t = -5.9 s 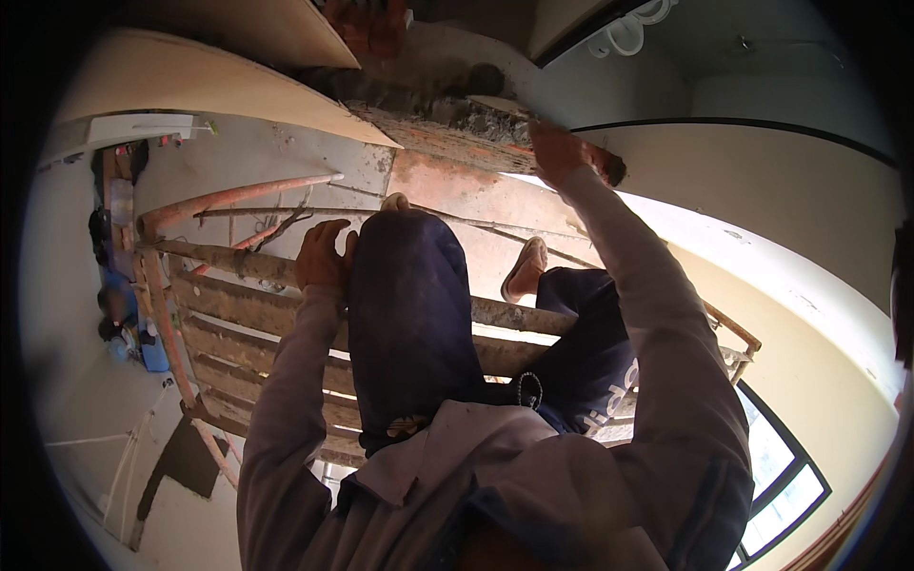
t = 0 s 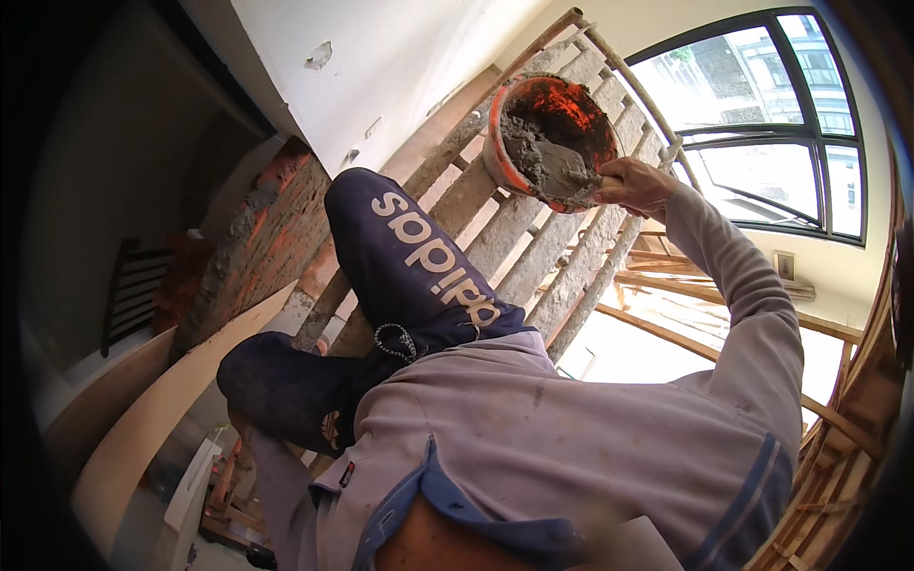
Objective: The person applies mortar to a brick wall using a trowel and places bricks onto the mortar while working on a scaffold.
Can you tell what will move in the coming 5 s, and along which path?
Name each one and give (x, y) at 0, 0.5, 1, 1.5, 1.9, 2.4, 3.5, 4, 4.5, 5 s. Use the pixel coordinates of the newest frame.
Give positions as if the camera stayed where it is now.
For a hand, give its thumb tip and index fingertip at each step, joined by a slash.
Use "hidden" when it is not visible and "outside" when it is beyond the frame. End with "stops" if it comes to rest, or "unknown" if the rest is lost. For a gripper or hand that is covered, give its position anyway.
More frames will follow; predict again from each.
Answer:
metal trowel with wooden handle: (568, 173) (572, 161) (305, 164) (281, 168) (263, 179) (262, 178) (594, 88) (574, 146) (591, 133) (558, 160)
right hand: (599, 199)/(605, 197) (620, 199)/(610, 183) (354, 161)/(351, 155) (314, 168)/(294, 164) (286, 174)/(279, 168) (283, 157)/(280, 155) (647, 108)/(635, 97) (615, 161)/(608, 156) (631, 148)/(637, 139) (585, 176)/(599, 179)

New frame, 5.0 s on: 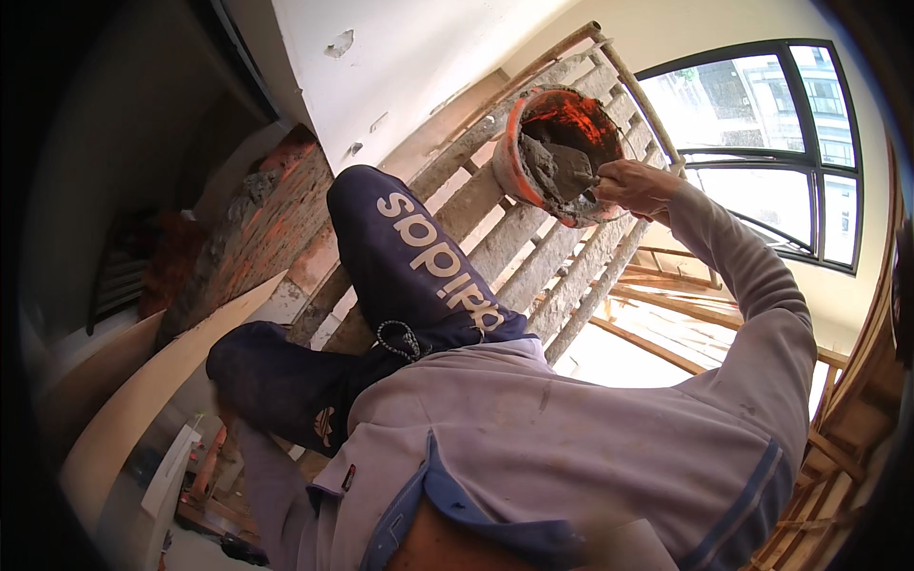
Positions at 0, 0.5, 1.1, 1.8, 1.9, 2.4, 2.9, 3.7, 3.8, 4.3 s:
metal trowel with wooden handle: (571, 173) (571, 185) (588, 175) (331, 158) (318, 160) (303, 142) (327, 139) (644, 113) (648, 146) (583, 167)
right hand: (596, 192)/(609, 195) (597, 205)/(608, 216) (621, 208)/(613, 204) (378, 164)/(372, 157) (359, 166)/(355, 160) (347, 146)/(329, 138) (362, 144)/(357, 137) (700, 165)/(708, 159) (682, 173)/(693, 166) (592, 194)/(593, 190)

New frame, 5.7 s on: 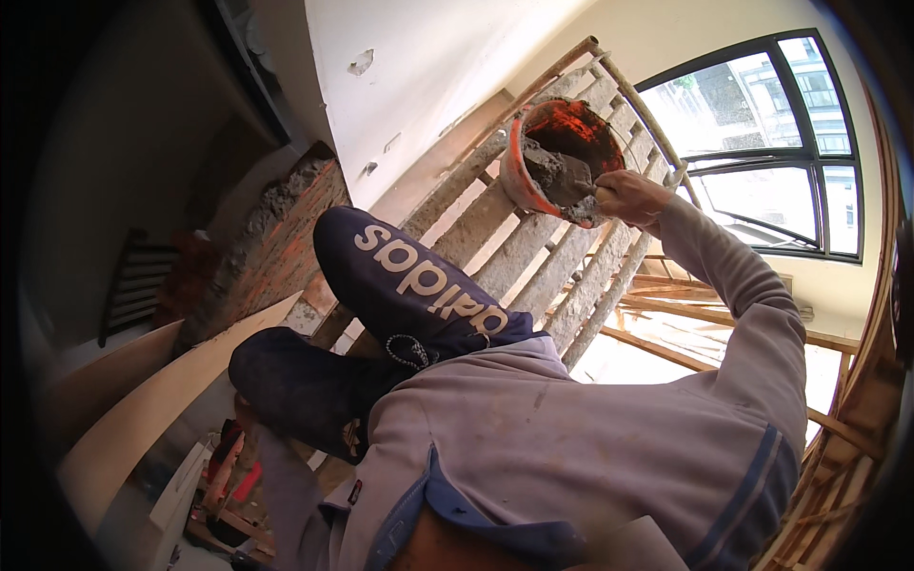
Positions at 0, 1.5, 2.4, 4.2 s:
metal trowel with wooden handle: (571, 178) (362, 158) (338, 158) (287, 198)
right hand: (602, 208)/(607, 203) (424, 167)/(416, 157) (373, 173)/(371, 163) (318, 177)/(314, 174)

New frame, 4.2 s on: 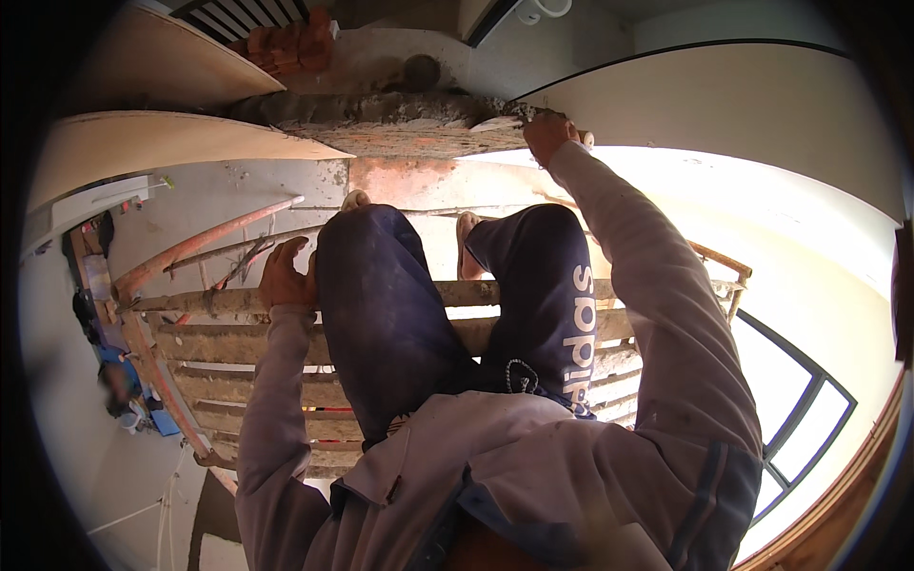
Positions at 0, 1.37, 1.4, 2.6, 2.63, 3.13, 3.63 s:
metal trowel with wooden handle: (504, 124) (684, 333) (684, 333) (591, 198) (584, 190) (556, 160) (549, 162)
left hand: (315, 255)/(302, 241) (285, 219)/(282, 211) (282, 220)/(280, 212) (304, 239)/(292, 231) (304, 240)/(292, 233) (301, 255)/(288, 249) (304, 254)/(291, 246)
right hand: (548, 148)/(546, 139) (695, 360)/(696, 353) (693, 363)/(693, 357) (607, 242)/(605, 249) (597, 230)/(596, 239) (567, 189)/(557, 200) (548, 190)/(552, 197)

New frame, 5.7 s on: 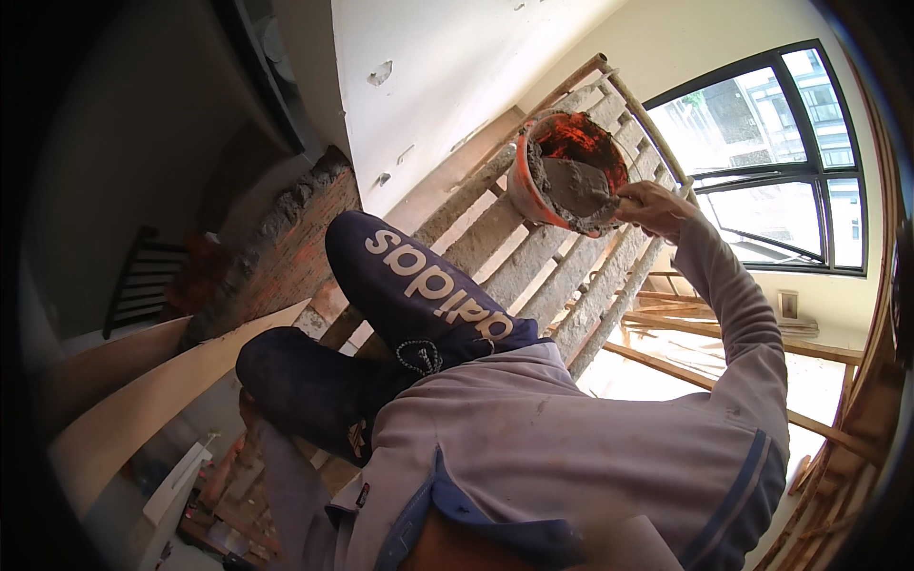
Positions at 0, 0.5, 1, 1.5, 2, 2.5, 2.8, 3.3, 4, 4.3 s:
metal trowel with wooden handle: (583, 188) (581, 198) (517, 177) (345, 166) (354, 175) (362, 157) (352, 156) (310, 156) (332, 163) (360, 146)
right hand: (618, 215)/(619, 211) (631, 218)/(626, 223) (576, 203)/(563, 197) (385, 170)/(388, 169) (386, 191)/(386, 183) (398, 174)/(395, 168) (369, 160)/(370, 156) (338, 150)/(325, 143) (346, 168)/(342, 159) (378, 153)/(377, 150)

